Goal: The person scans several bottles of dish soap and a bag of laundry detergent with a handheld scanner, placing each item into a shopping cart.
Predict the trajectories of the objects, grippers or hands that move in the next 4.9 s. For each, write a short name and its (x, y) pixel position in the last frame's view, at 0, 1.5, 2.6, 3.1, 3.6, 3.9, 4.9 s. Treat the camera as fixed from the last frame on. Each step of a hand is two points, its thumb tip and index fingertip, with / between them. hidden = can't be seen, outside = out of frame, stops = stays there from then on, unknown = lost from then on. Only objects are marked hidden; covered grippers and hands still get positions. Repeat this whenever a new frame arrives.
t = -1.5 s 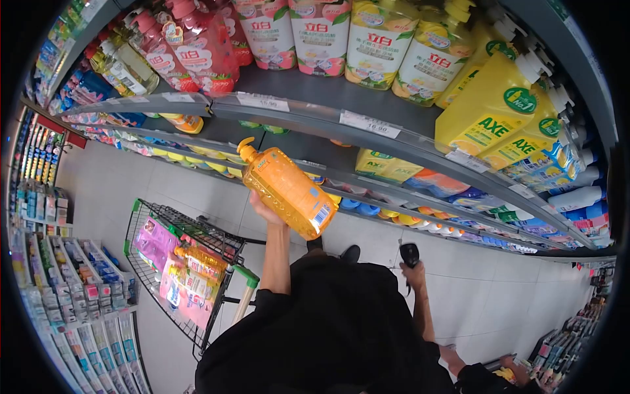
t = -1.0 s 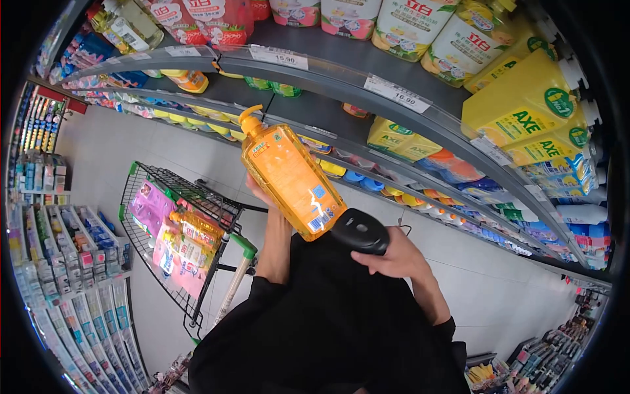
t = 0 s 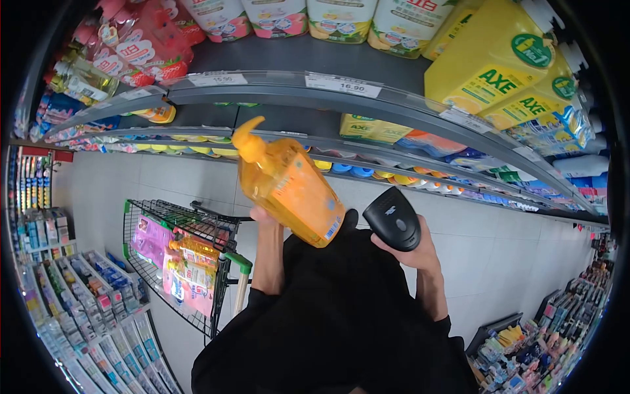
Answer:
orange dish soap pump bottle: (291, 189) (334, 177) (190, 285) (201, 282) stops
black handheld barcode scanner: (393, 220) (372, 166) (396, 196) (394, 214) (380, 224) (377, 235) (383, 320)
black wire shopping cart with green trim: (183, 264) (183, 264) (183, 264) (183, 264) (185, 233) (196, 231) (244, 301)
left hand: (261, 213)/(275, 159) (327, 224)/(271, 163) (174, 229)/(171, 230) (171, 179)/(170, 180) (181, 144)/(182, 145) (190, 140)/(193, 141) (258, 240)/(263, 239)
right hand: (374, 238)/(381, 222) (335, 210)/(339, 160) (393, 208)/(400, 204) (393, 228)/(395, 227) (373, 236)/(380, 234) (369, 247)/(376, 247) (375, 323)/(378, 325)

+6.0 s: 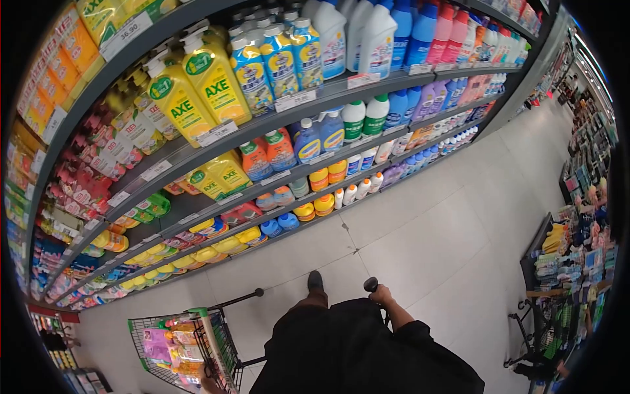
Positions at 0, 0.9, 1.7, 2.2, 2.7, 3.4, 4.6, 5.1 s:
black handheld barcode scanner: (371, 285) (373, 256) (396, 248) (379, 247) (389, 253) (393, 245) (311, 240) (242, 295)
black wire shopping cart with green trim: (184, 350) (199, 322) (221, 298) (222, 294) (220, 298) (218, 302) (192, 320) (180, 334)
left hand: (208, 353)/(218, 353) (227, 333)/(240, 333) (247, 289)/(262, 293) (257, 274)/(275, 278) (258, 275)/(274, 278) (255, 281)/(263, 283) (236, 319)/(244, 324) (217, 391)/outside
right hand: (369, 296)/(375, 293) (370, 266)/(377, 264) (392, 258)/(398, 258) (377, 254)/(384, 255) (385, 260)/(393, 262) (395, 256)/(398, 256) (310, 254)/(313, 253) (249, 303)/(241, 291)

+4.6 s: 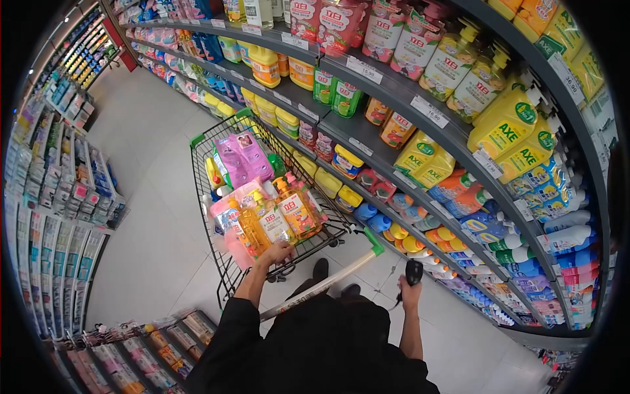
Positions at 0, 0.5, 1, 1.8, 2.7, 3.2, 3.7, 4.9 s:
black handheld barcode scanner: (413, 272) (349, 254) (353, 245) (335, 208) (299, 165) (282, 148) (270, 140) (278, 128)
black wire shopping cart with green trim: (264, 207) (252, 211) (256, 218) (240, 211) (201, 177) (186, 159) (187, 151) (210, 121)
left hand: (293, 248)/(292, 256) (196, 268)/(188, 268) (199, 283)/(196, 289) (197, 273)/(194, 281) (178, 241)/(175, 250) (168, 220)/(163, 231) (164, 211)/(157, 221) (198, 141)/(194, 138)
right hand: (401, 278)/(402, 279) (344, 264)/(353, 252) (349, 255)/(357, 247) (334, 224)/(345, 211) (299, 182)/(310, 166) (278, 163)/(290, 151) (268, 154)/(277, 144) (274, 135)/(284, 126)

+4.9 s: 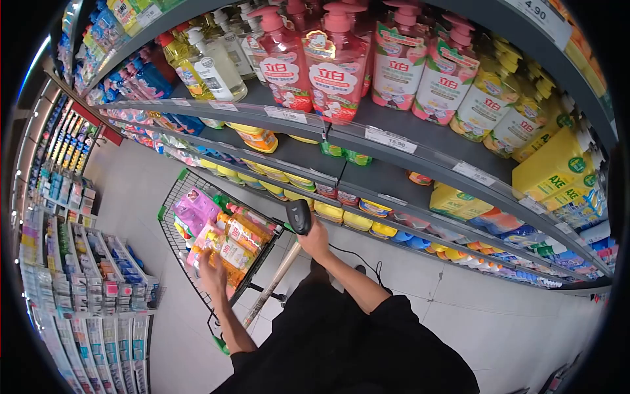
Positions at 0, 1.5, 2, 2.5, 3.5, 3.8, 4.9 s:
black handheld barcode scanner: (299, 217) (302, 211) (300, 208) (297, 210) (268, 232) (267, 228) (270, 223)
black wire shopping cart with green trim: (222, 241) (209, 219) stops
yellow detergent jug with orange label: (256, 138) (249, 137) (243, 139) (233, 169) (202, 243) (209, 258) (220, 231)
left hand: (216, 255)/(211, 252) (235, 115)/(235, 109) (224, 129)/(221, 129) (202, 144)/(199, 145) (175, 232)/(171, 235) (180, 248)/(176, 250) (240, 226)/(231, 219)
right hand: (298, 226)/(305, 212) (296, 221)/(304, 210) (294, 217)/(303, 206) (295, 220)/(302, 210) (270, 242)/(270, 232) (269, 240)/(271, 231) (269, 234)/(275, 229)

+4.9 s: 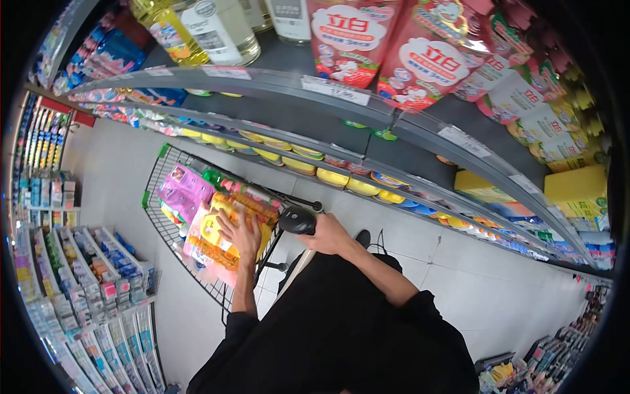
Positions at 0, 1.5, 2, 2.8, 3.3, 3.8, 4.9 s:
black handheld barcode scanner: (297, 221) (300, 220) (301, 221) (295, 247) (299, 232) (294, 234) (259, 244)
black wire shopping cart with green trim: (212, 222) (196, 233) (194, 242) (207, 283) (200, 290) (171, 275) (146, 268)
left hand: (249, 217)/(238, 210) (277, 250)/(277, 232) (279, 253)/(276, 236) (281, 254)/(275, 239) (216, 274)/(213, 269) (205, 290)/(197, 278) (175, 274)/(174, 270)
right hand: (300, 236)/(303, 226) (298, 237)/(304, 227) (299, 238)/(307, 230) (301, 261)/(310, 247) (301, 248)/(314, 234) (291, 246)/(304, 242) (254, 254)/(268, 253)

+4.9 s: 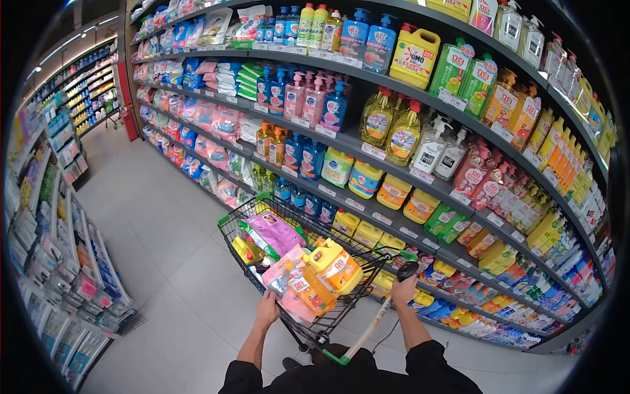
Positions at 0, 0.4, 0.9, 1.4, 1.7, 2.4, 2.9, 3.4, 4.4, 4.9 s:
black handheld barcode scanner: (407, 270) (403, 263) (399, 263) (394, 257) (387, 251) (358, 232) (330, 216) (300, 200) (249, 175) (240, 169)
black wire shopping cart with green trim: (297, 268) (296, 263) (293, 262) (294, 249) (293, 241) (279, 221) (265, 207) (229, 195) (202, 173) (206, 159)
left hand: (275, 302)/(277, 299) (273, 298)/(275, 294) (268, 302)/(269, 294) (264, 296)/(266, 289) (261, 290)/(263, 284) (263, 292)/(258, 289) (253, 283)/(244, 272) (223, 263)/(222, 249) (185, 227)/(188, 217) (189, 198)/(188, 203)
right hand: (398, 279)/(411, 276) (393, 273)/(406, 269) (389, 270)/(401, 269) (383, 261)/(394, 260) (376, 253)/(387, 252) (348, 233)/(361, 232) (321, 221)/(333, 217) (292, 207)/(304, 204) (249, 184)/(257, 177) (239, 175)/(246, 174)

